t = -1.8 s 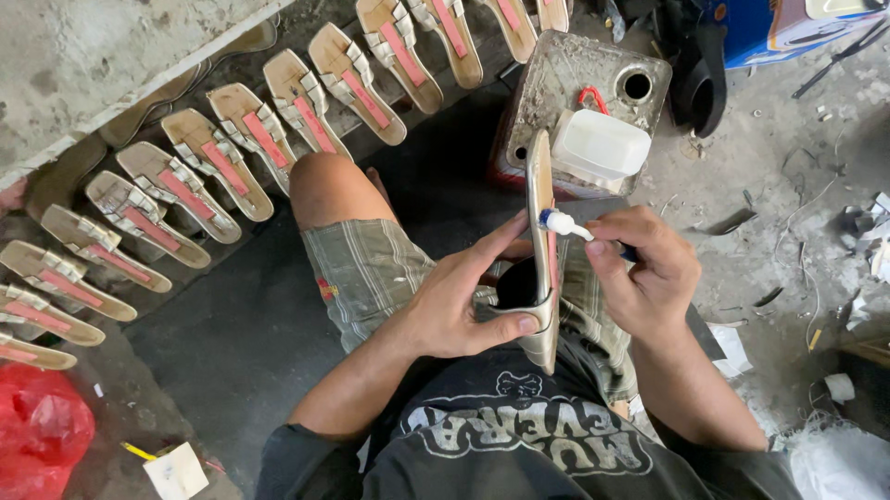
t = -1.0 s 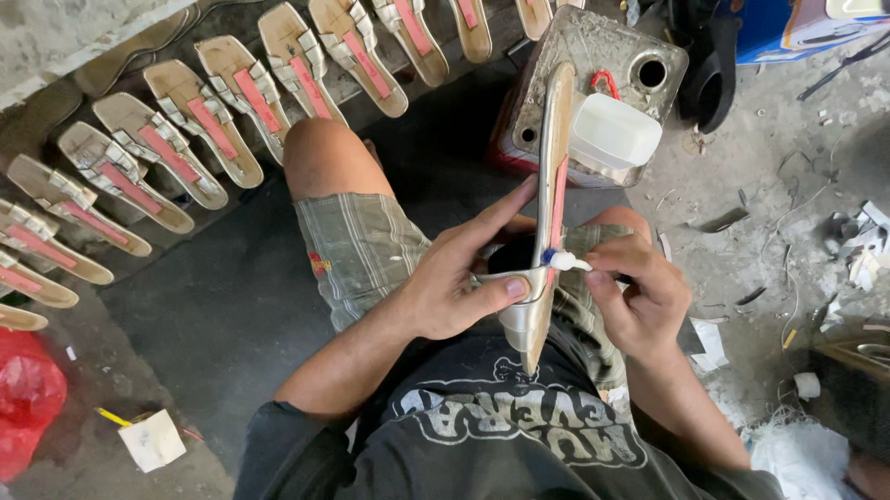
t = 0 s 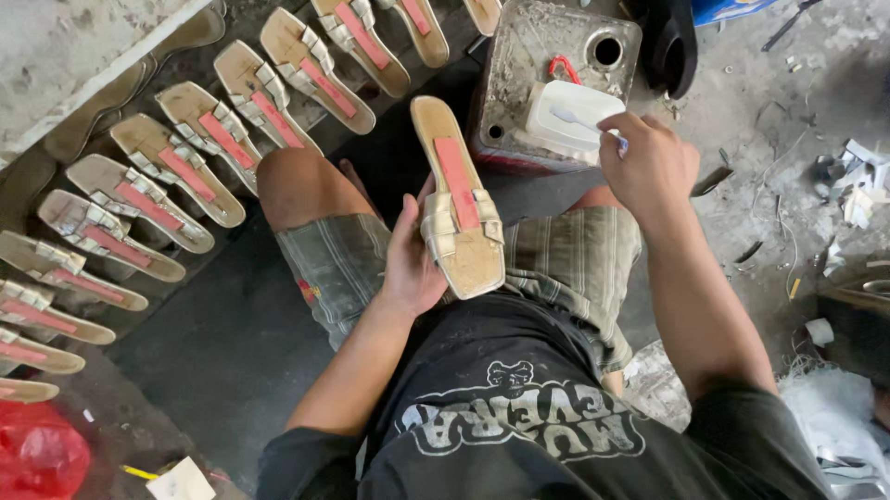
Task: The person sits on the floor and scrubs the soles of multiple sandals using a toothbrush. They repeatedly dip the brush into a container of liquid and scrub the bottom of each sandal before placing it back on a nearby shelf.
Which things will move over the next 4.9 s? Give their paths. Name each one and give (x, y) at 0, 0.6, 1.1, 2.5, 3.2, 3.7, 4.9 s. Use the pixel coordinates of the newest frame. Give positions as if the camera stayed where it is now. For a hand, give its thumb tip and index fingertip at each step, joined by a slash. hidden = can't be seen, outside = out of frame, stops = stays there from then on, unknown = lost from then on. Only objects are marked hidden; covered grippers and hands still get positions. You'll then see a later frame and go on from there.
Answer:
white and blue toothbrush: (601, 131) (601, 191) (535, 246) (535, 277) (577, 201) (601, 135) (605, 170)
cream sandal with pink sole strip: (458, 199) (475, 199) (495, 200) (502, 209) (462, 228) (493, 187) hidden
left hand: (412, 197)/(450, 165) (440, 209)/(453, 171) (465, 229)/(469, 178) (459, 225)/(473, 181) (513, 257)/(468, 169) (489, 312)/(460, 241) outside
right hand: (611, 141)/(607, 134) (611, 198)/(608, 187) (543, 250)/(543, 239) (548, 273)/(542, 265) (580, 216)/(553, 196) (571, 182)/(561, 148) (565, 178)/(554, 157)

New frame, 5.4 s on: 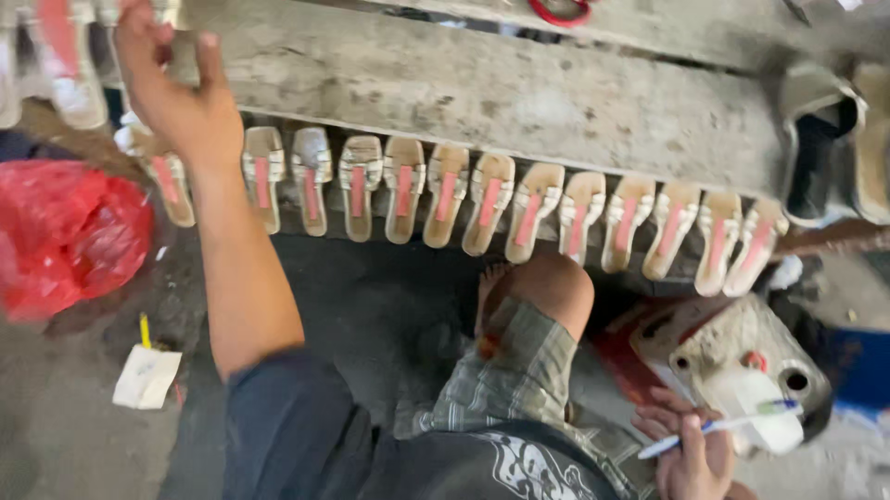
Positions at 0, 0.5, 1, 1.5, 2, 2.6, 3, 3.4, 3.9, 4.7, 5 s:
white and blue toothbrush: (720, 426) (624, 420) (635, 427) (654, 430) (802, 430) (789, 446) (712, 444) (742, 389) (777, 479) (742, 473) (742, 494)
cream sandal with pink sole strip: (818, 143) (818, 143) (818, 143) (818, 183) (847, 405) (826, 410) (699, 406) (732, 406) (787, 394) (818, 416) (817, 418)
left hand: (212, 42)/(141, 3) outside (762, 180)/(737, 188) (734, 231)/(714, 243) (688, 439)/(682, 456) (663, 390)/(653, 419) (640, 345)/(641, 348) (656, 423)/(650, 347) (684, 422)/(691, 354) (694, 454)/(722, 432) (693, 454)/(718, 427)
right hand: (692, 424)/(691, 418) (615, 432)/(619, 425) (619, 432)/(619, 428) (634, 432)/(627, 436) (758, 464)/(711, 409) (721, 470)/(714, 432) (685, 456)/(693, 451) (735, 400)/(731, 383) (788, 489)/(778, 474) (742, 480)/(751, 468) (738, 495)/(749, 486)

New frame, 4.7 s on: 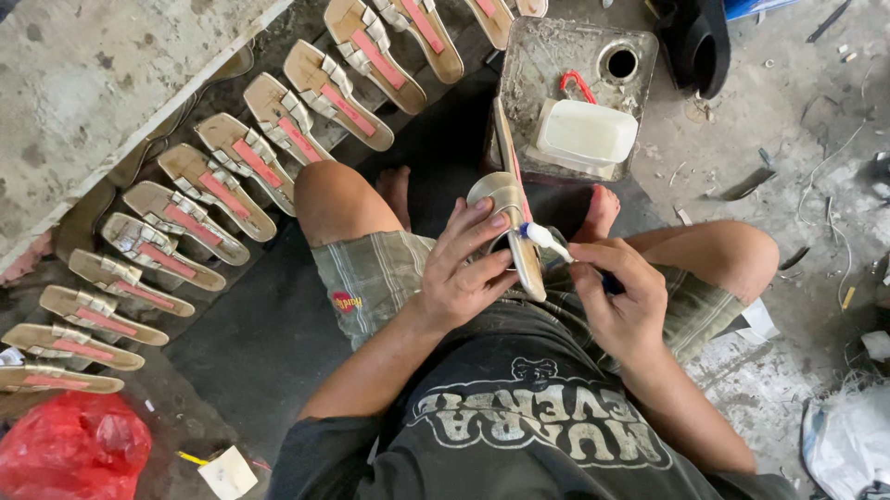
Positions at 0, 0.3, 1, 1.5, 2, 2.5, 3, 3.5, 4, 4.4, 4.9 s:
white and blue toothbrush: (573, 258) (574, 284) (578, 268) (588, 263) (588, 272) (595, 277) (610, 262) (542, 232) (593, 260) (590, 251) (555, 249)
cream sandal with pink sole strip: (515, 206) (515, 209) (537, 246) (543, 265) (539, 268) (526, 282) (516, 272) (486, 266) (499, 183) (505, 174) (474, 239)
left hand: (530, 270)/(503, 256) (526, 272)/(498, 252) (533, 308)/(518, 243) (545, 327)/(527, 222) (540, 323)/(521, 207) (525, 315)/(516, 198) (508, 286)/(506, 185) (436, 204)/(479, 167) (324, 225)/(310, 198) (360, 283)/(303, 258) (422, 208)/(456, 149)
right hand: (580, 261)/(575, 249) (576, 284)/(572, 275) (580, 269)/(577, 261) (596, 262)/(594, 254) (591, 272)/(591, 265) (599, 275)/(596, 267) (614, 255)/(608, 250) (562, 242)/(559, 228) (538, 285)/(537, 247) (538, 277)/(539, 239) (566, 275)/(561, 247)

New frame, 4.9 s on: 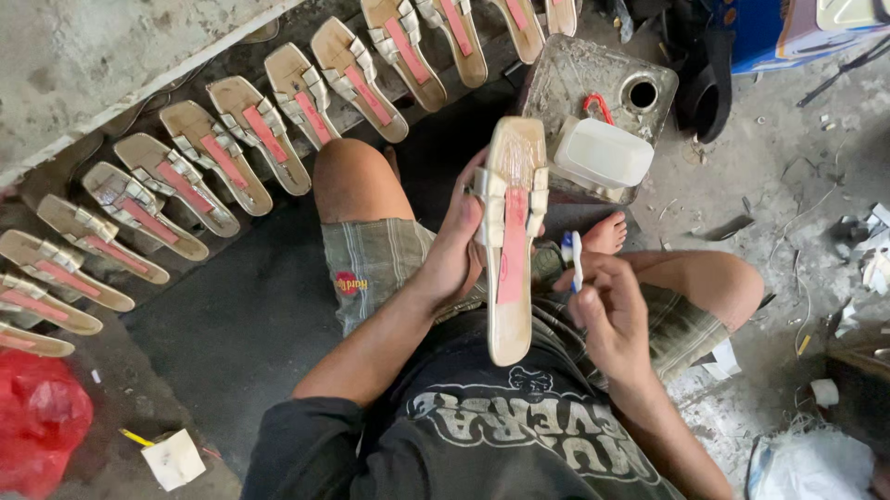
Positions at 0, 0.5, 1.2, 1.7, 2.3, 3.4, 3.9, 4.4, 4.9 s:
white and blue toothbrush: (576, 262) (577, 274) (587, 269) (622, 161) (601, 250) (582, 297) (584, 304) (577, 292) (585, 357)
cream sandal with pink sole strip: (512, 239) (531, 279) (542, 286) (507, 289) (527, 275) (535, 291) (534, 282) (531, 283) (525, 252)
left hand: (462, 202)/(496, 151) (499, 258)/(518, 202) (510, 269)/(522, 214) (482, 235)/(509, 220) (502, 234)/(506, 195) (507, 253)/(501, 207) (504, 249)/(497, 203) (505, 249)/(492, 202) (472, 213)/(498, 208)
right hand: (584, 290)/(581, 262) (584, 276)/(588, 267) (598, 268)/(599, 257) (611, 165)/(607, 157) (609, 256)/(605, 240) (588, 295)/(588, 284) (589, 302)/(590, 292) (587, 298)/(589, 286) (572, 338)/(598, 313)

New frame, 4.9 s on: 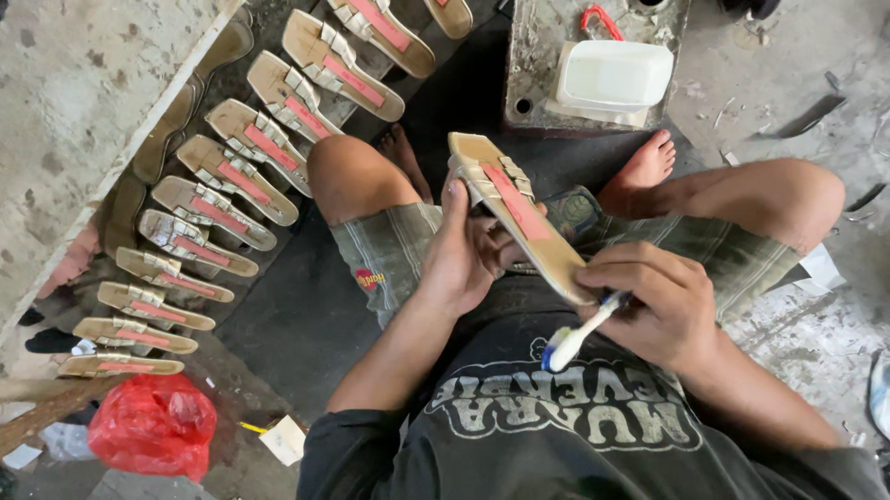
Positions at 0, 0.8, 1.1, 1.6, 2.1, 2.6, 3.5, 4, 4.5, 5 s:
white and blue toothbrush: (592, 322) (670, 59) (675, 66) (581, 234) (565, 252) (569, 274) (591, 236) (626, 130) (619, 157) (585, 210)
cream sandal with pink sole strip: (516, 212) (489, 186) (478, 184) (503, 223) (508, 216) (503, 199) (540, 198) (546, 221) (536, 223) (506, 197)
left hand: (453, 182)/(491, 164) (521, 219)/(483, 164) (512, 206)/(488, 164) (520, 212)/(486, 215) (512, 217)/(490, 210) (507, 195)/(482, 181) (542, 246)/(525, 167) (519, 268)/(538, 163) (504, 267)/(532, 158) (476, 252)/(488, 139)
right hand: (579, 302)/(601, 271) (652, 68)/(637, 53) (671, 87)/(665, 70) (591, 241)/(580, 226) (572, 256)/(563, 242) (571, 279)/(570, 263) (589, 238)/(589, 228) (630, 137)/(635, 118) (625, 159)/(631, 145) (583, 210)/(589, 203)

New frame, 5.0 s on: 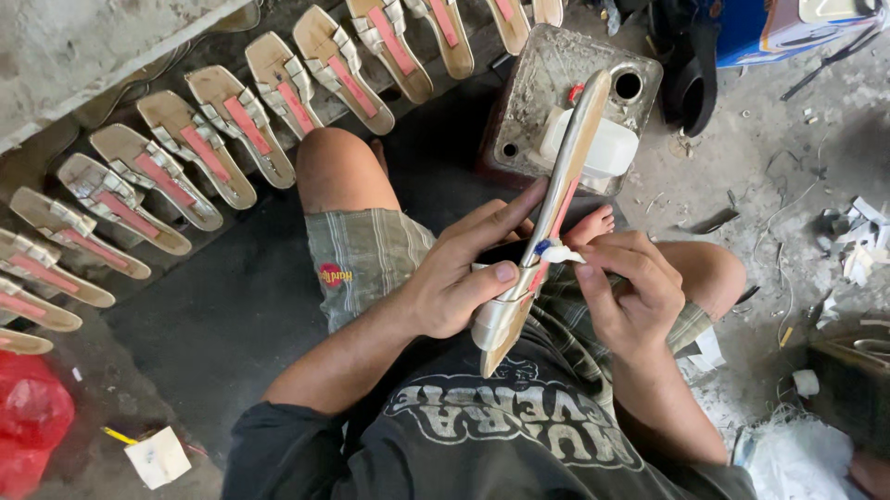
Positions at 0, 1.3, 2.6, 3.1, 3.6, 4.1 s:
white and blue toothbrush: (585, 260) (613, 144) (558, 274) (549, 287) stops
cream sandal with pink sole strip: (547, 229) (489, 218) (518, 216) (518, 219) (520, 220) (522, 228)
left hand: (515, 270)/(535, 180) (457, 209)/(489, 197) (498, 233)/(510, 199) (491, 227)/(509, 200) (493, 227)/(511, 202) (491, 227)/(517, 210)
right hand: (583, 260)/(591, 254) (611, 147)/(606, 144) (565, 276)/(566, 265) (556, 283)/(559, 274) (564, 293)/(560, 283) (560, 293)/(559, 280)

